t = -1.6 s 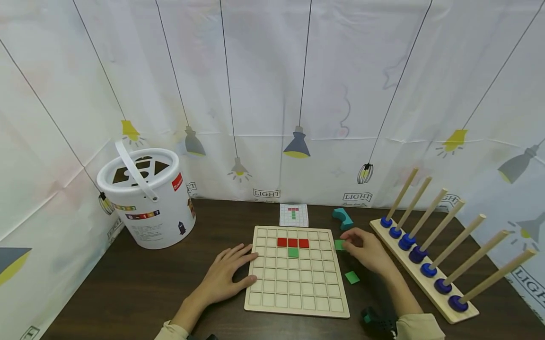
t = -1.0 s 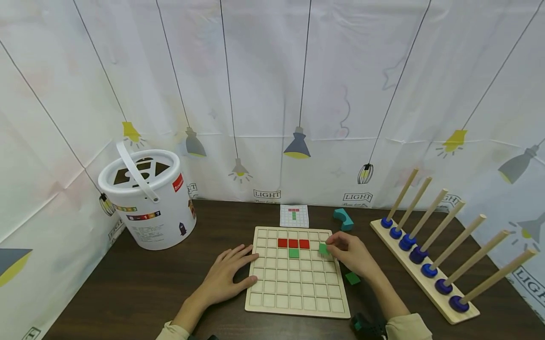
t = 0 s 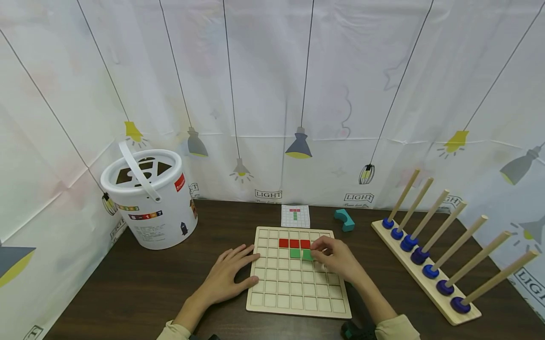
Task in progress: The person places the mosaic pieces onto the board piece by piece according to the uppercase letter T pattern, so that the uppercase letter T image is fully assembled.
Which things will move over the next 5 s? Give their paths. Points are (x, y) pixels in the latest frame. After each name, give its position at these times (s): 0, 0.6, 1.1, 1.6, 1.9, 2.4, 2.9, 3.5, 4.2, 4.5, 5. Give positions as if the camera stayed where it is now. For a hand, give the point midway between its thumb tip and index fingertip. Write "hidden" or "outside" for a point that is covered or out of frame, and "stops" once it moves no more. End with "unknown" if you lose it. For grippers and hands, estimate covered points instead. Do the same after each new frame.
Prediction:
green square mosaic tile: (307, 255) (300, 260) (297, 263) stops
right hand: (319, 249) (311, 253) (308, 255) (307, 257) (307, 259) (306, 260) (306, 261) (306, 261) (317, 252) (333, 252) (354, 267)

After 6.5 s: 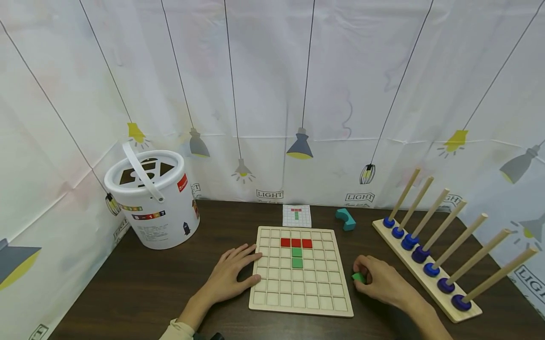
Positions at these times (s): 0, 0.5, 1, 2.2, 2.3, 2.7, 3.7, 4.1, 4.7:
green square mosaic tile: (359, 278) (363, 271) (363, 271) (332, 262) (329, 262) (320, 264) (301, 272) (298, 274) (297, 275)
right hand: (361, 274) (363, 267) (366, 262) (339, 253) (336, 254) (328, 256) (309, 264) stops

